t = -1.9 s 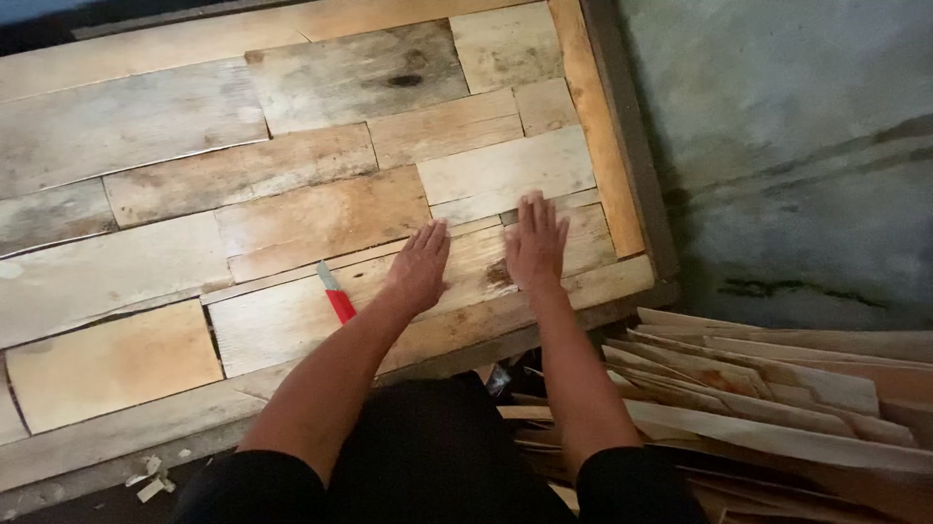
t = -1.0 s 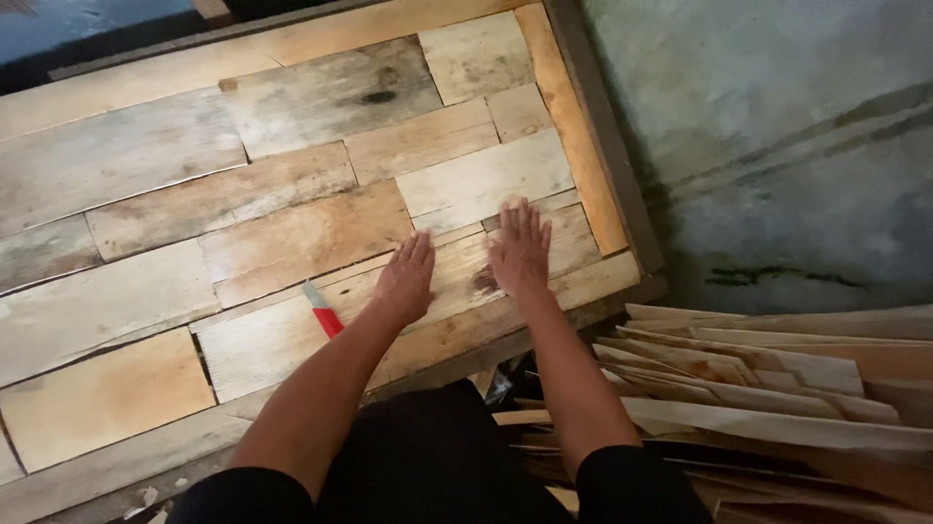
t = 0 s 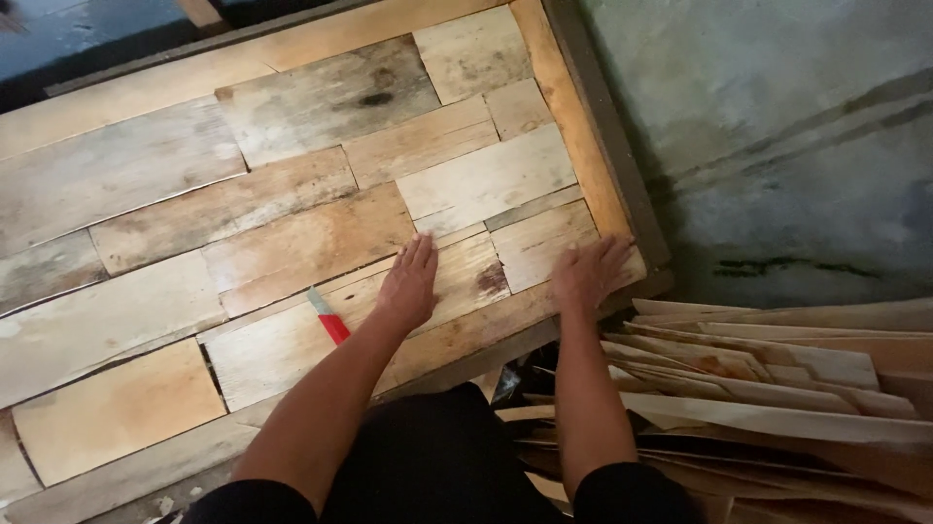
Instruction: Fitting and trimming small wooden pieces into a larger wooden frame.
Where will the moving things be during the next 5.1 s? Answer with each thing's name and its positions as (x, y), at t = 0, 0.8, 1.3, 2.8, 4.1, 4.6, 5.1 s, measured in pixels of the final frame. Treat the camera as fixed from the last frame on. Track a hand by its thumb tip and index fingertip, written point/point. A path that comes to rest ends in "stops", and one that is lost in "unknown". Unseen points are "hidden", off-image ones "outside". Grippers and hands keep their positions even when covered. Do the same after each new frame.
right hand: (573, 243)/(618, 234) (564, 263)/(608, 256) (587, 257)/(626, 246) (585, 254)/(621, 244) (586, 254)/(629, 250) (587, 282)/(609, 263) (665, 338)/(695, 330)

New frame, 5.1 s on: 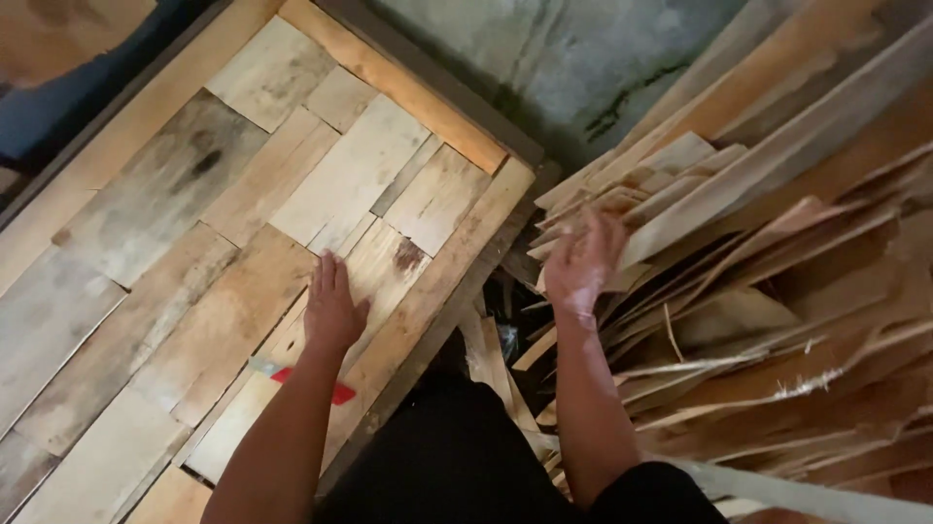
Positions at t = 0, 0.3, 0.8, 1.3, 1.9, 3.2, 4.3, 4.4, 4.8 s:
red utility knife: (289, 377) (289, 377) (289, 377) (289, 377) (289, 377) (289, 377) (289, 377) (289, 377) (263, 389)
long pale wood veneer strip: (773, 157) (766, 171) (759, 170) (467, 146) (258, 323) (235, 414) (214, 474) (212, 471) (129, 471)
left hand: (369, 299)/(336, 257) (369, 300)/(339, 257) (368, 299)/(337, 258) (373, 294)/(343, 252) (365, 320)/(364, 280) (306, 399)/(280, 355) (272, 448)/(270, 440) (266, 449)/(269, 428) (174, 440)/(155, 405)
right hand: (570, 226)/(586, 204) (599, 264)/(666, 256) (599, 261)/(672, 253) (507, 282)/(533, 258) (413, 318)/(394, 270) (433, 261)/(436, 266) (487, 289)/(490, 283) (488, 300)/(492, 291) (306, 376)/(307, 343)

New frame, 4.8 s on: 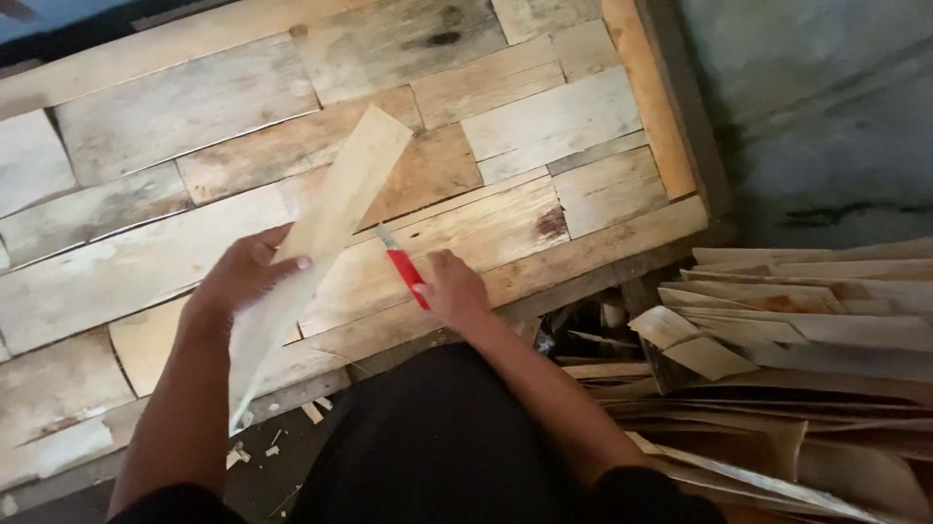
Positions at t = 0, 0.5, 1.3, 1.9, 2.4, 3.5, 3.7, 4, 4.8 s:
red utility knife: (405, 269) (398, 251) (488, 265) (465, 252) (481, 260) (451, 246) (453, 247) stops
long pale wood veneer strip: (303, 265) (283, 295) (291, 298) (289, 294) (282, 301) (278, 296) stops
left hand: (307, 263)/(301, 226) (290, 281)/(284, 249) (351, 281)/(343, 251) (444, 256)/(438, 219) (435, 249)/(446, 221) (442, 258)/(445, 233) (442, 258)/(445, 233) (442, 264)/(444, 233) (443, 254)/(446, 233)
right hand: (417, 281)/(433, 255) (406, 269)/(418, 245) (493, 275)/(499, 251) (477, 264)/(482, 231) (491, 275)/(499, 238) (467, 271)/(463, 232) (470, 269)/(465, 234) (467, 263)/(465, 233) (472, 271)/(468, 229)

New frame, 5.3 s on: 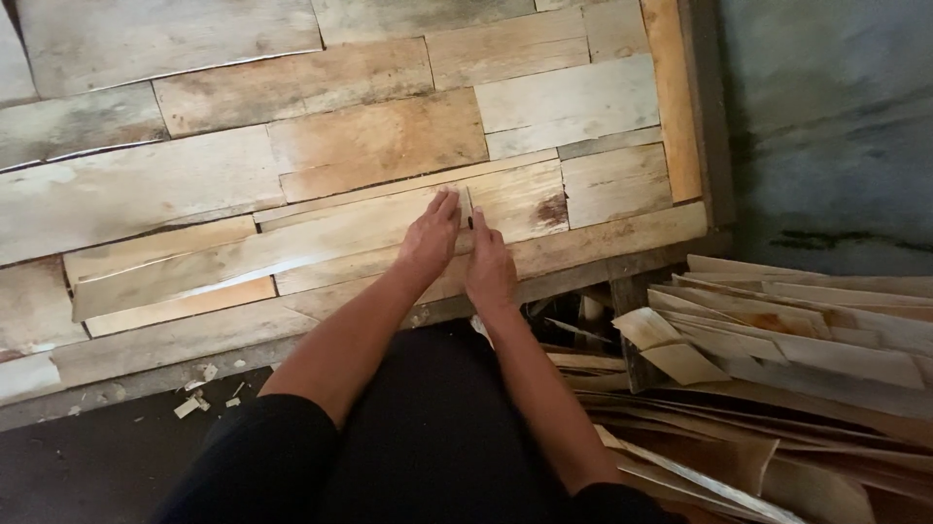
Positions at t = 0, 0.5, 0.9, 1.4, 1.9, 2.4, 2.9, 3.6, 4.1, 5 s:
red utility knife: (472, 226) (470, 224) (471, 224) (472, 230) (477, 246) (479, 256) (478, 267) (471, 226) (471, 228) (479, 267)
right hand: (478, 244)/(479, 208) (478, 245)/(477, 203) (479, 244)/(476, 205) (480, 249)/(476, 214) (484, 267)/(482, 230) (484, 277)/(484, 239) (486, 293)/(482, 255) (474, 245)/(477, 207) (479, 243)/(475, 210) (486, 283)/(481, 254)

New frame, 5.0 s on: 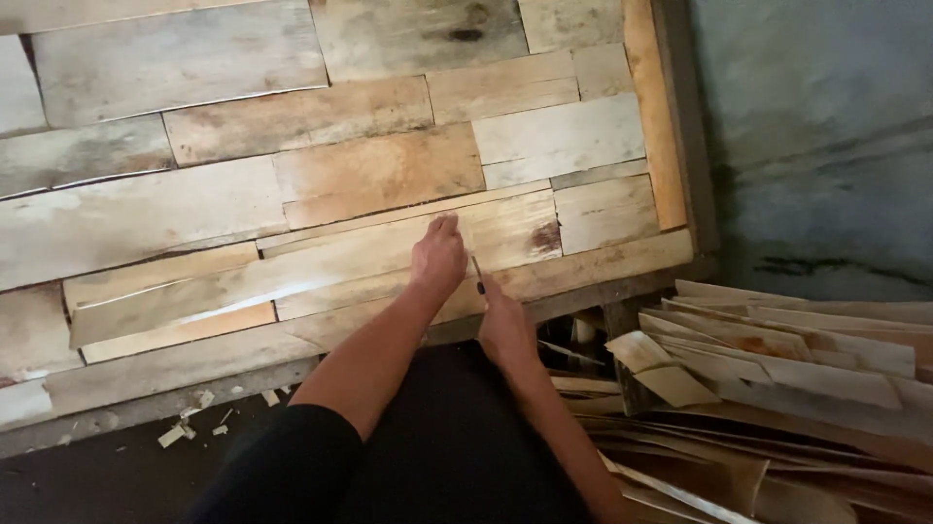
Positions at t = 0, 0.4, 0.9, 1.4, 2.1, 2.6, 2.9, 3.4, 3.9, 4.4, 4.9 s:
red utility knife: (483, 290) (477, 247) (473, 247) (474, 250) (479, 277) (479, 282) (482, 282) (486, 284) (475, 244) stops
right hand: (490, 306)/(484, 277) (481, 263)/(484, 230) (477, 258)/(479, 227) (480, 275)/(479, 235) (488, 300)/(481, 262) (490, 305)/(485, 267) (489, 300)/(484, 265) (492, 300)/(492, 272) (479, 258)/(482, 228) stops

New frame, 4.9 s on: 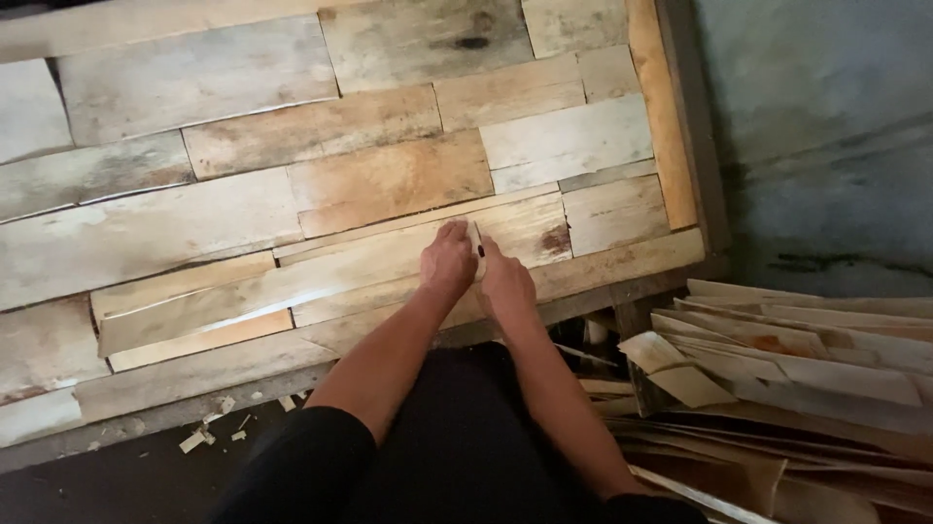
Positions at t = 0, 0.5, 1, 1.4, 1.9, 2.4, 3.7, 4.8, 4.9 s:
red utility knife: (481, 253) (486, 270) (490, 288) (492, 261) (482, 253) (480, 247) (499, 281) (455, 298) (451, 296)
long pale wood veneer strip: (287, 287) (288, 285) (290, 284) (288, 286) (289, 287) (287, 283) (289, 279) (260, 309) (252, 315)
left hand: (468, 249)/(467, 242) (469, 251)/(467, 245) (472, 255)/(468, 239) (473, 254)/(467, 243) (468, 252)/(465, 243) (469, 250)/(467, 242) (477, 254)/(470, 240) (424, 220)/(425, 215) (414, 223)/(416, 214)
right hand: (492, 270)/(487, 233) (496, 295)/(491, 261) (500, 309)/(492, 279) (501, 288)/(499, 250) (488, 267)/(489, 235) (487, 271)/(487, 230) (503, 303)/(510, 284) (463, 317)/(464, 290) (459, 314)/(458, 285)

